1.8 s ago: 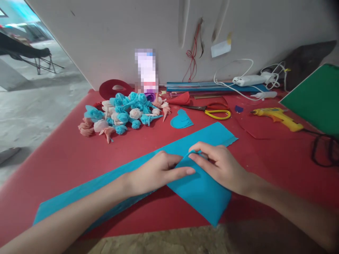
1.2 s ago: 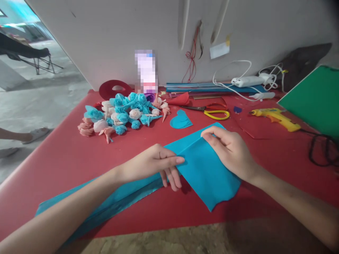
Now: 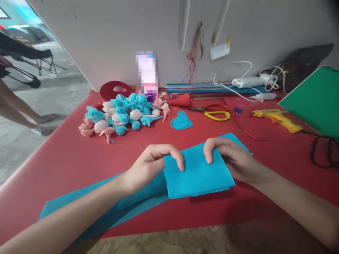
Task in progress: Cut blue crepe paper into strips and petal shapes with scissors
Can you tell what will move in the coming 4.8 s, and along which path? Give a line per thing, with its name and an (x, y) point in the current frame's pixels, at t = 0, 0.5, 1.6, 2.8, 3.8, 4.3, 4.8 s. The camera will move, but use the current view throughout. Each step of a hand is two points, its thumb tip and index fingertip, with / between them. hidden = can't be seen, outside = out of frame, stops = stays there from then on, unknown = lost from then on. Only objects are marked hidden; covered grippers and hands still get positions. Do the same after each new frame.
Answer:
small folded blue crepe paper: (198, 171) (201, 178) (204, 201) (222, 116) (183, 123) stops
long blue crepe paper strip: (144, 194) (144, 194) (144, 194) (144, 194) (181, 171) (158, 192) (128, 171)
left hand: (178, 158)/(182, 170) (178, 167)/(183, 184) (194, 177)/(178, 201) (176, 161)/(172, 177) (146, 184)/(165, 175) unknown
right hand: (207, 152)/(209, 161) (213, 158)/(222, 172) (216, 162)/(248, 192) (230, 106)/(239, 119) (221, 174)/(207, 165) (223, 165)/(236, 170) (206, 118)/(199, 118)

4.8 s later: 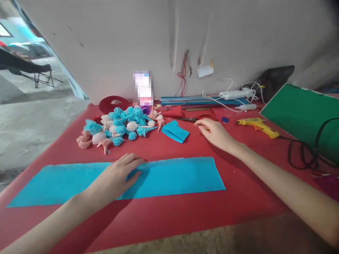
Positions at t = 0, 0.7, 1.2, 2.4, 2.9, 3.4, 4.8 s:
long blue crepe paper strip: (124, 181) (112, 187) (112, 185) (120, 180) (123, 179) stops
scissors with red and yellow handles: (195, 120) (204, 109) hidden (236, 175) (234, 178) (231, 180) (229, 179)
left hand: (140, 169)/(147, 164) (134, 174)/(144, 169) (140, 170)/(162, 164) (195, 174)/(208, 171) (197, 175)/(209, 170) (200, 179)/(210, 170) (201, 183)/(211, 170)
right hand: (196, 128)/(191, 128) (206, 119)/(203, 109) unknown

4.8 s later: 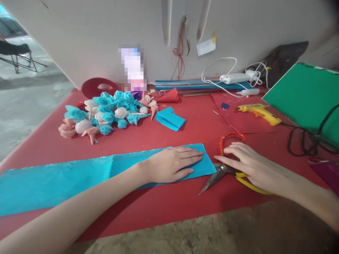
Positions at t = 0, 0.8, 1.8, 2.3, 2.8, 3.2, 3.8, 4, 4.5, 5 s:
long blue crepe paper strip: (110, 170) (108, 171) (107, 171) (107, 171) (106, 171) (105, 170) (111, 176) (113, 176) stops
scissors with red and yellow handles: (224, 168) (229, 175) (219, 180) (213, 175) (202, 178) (210, 181) (206, 172) (203, 173) (203, 174) (211, 176)
left hand: (195, 173)/(206, 159) (194, 169)/(203, 157) (195, 169)/(203, 157) (191, 164)/(204, 154) (192, 164)/(204, 152) (182, 161)/(196, 155) (172, 169)/(186, 159) (175, 170)/(187, 160) (176, 169)/(187, 159) (174, 168)/(187, 161)
right hand: (241, 164)/(216, 159) (246, 170)/(220, 164) (237, 176)/(215, 168) (234, 174)/(210, 164) (224, 176)/(202, 168) (229, 181)/(202, 166) (228, 171)/(201, 157) (225, 171)/(197, 156) (226, 172)/(196, 156) (235, 173)/(205, 154)

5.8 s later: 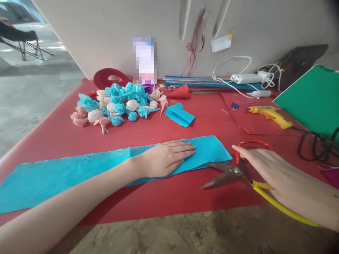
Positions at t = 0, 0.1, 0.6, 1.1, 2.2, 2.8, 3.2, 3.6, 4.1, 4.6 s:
long blue crepe paper strip: (126, 166) (126, 166) (126, 166) (125, 167) (126, 166) (125, 167) (135, 161) (131, 163) (132, 164) (134, 163)
scissors with red and yellow handles: (237, 171) (239, 171) (220, 170) (202, 171) (196, 172) (204, 181) (213, 177) (217, 174) (198, 170) (203, 176)
left hand: (184, 160)/(196, 152) (183, 160)/(196, 152) (184, 161)/(197, 153) (186, 162)/(196, 152) (186, 161)/(195, 153) (185, 159)/(197, 152) (170, 164)/(184, 156) (170, 164)/(184, 156) (171, 165)/(183, 154) (171, 165)/(184, 157)
right hand: (251, 175)/(233, 149) (250, 175)/(234, 148) (237, 170)/(216, 148) (222, 170)/(197, 149) (213, 171)/(193, 146) (219, 183)/(196, 162) (233, 178)/(205, 161) (238, 174)/(210, 155) (218, 170)/(194, 150) (224, 174)/(197, 153)

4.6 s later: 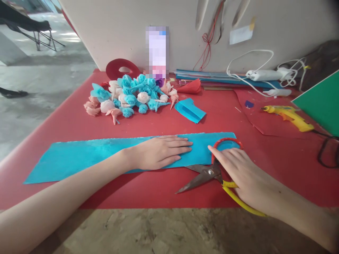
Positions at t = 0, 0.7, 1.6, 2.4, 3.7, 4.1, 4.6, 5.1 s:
long blue crepe paper strip: (144, 155) (143, 155) (156, 151) (162, 152) stops
scissors with red and yellow handles: (213, 172) (198, 165) (220, 167) (235, 162) (217, 160) (213, 160) (219, 165) (213, 163)
left hand: (180, 159)/(193, 152) (181, 158)/(193, 148) (178, 153)/(190, 150) (186, 160)/(195, 151) (186, 160)/(200, 154) (188, 164)/(204, 154) (189, 165)/(202, 153) (188, 161)/(202, 152)
right hand: (235, 172)/(208, 149) (220, 166)/(194, 139) (241, 167)/(210, 156) (256, 162)/(227, 148) (239, 160)/(210, 142) (236, 159)/(205, 142) (243, 162)/(210, 144) (236, 160)/(205, 141)

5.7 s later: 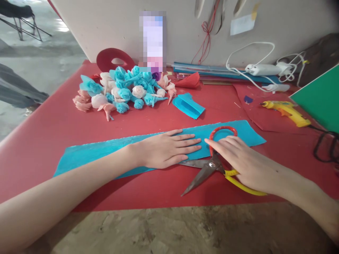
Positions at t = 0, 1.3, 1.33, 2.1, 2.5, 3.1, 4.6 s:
long blue crepe paper strip: (162, 150) (174, 154) stops
scissors with red and yellow handles: (214, 165) (211, 163) (210, 163) (203, 164) (208, 167) (216, 168) (213, 164)
left hand: (188, 159)/(202, 149) (181, 167)/(194, 154) (181, 167)/(194, 154) (182, 171)/(196, 151) (182, 172)/(196, 149) (181, 166)/(195, 152) (180, 165)/(195, 150)
right hand: (237, 160)/(204, 142) (234, 160)/(202, 143) (234, 160)/(202, 143) (226, 160)/(195, 142) (228, 162)/(200, 146) (239, 165)/(207, 146) (236, 163)/(206, 144)

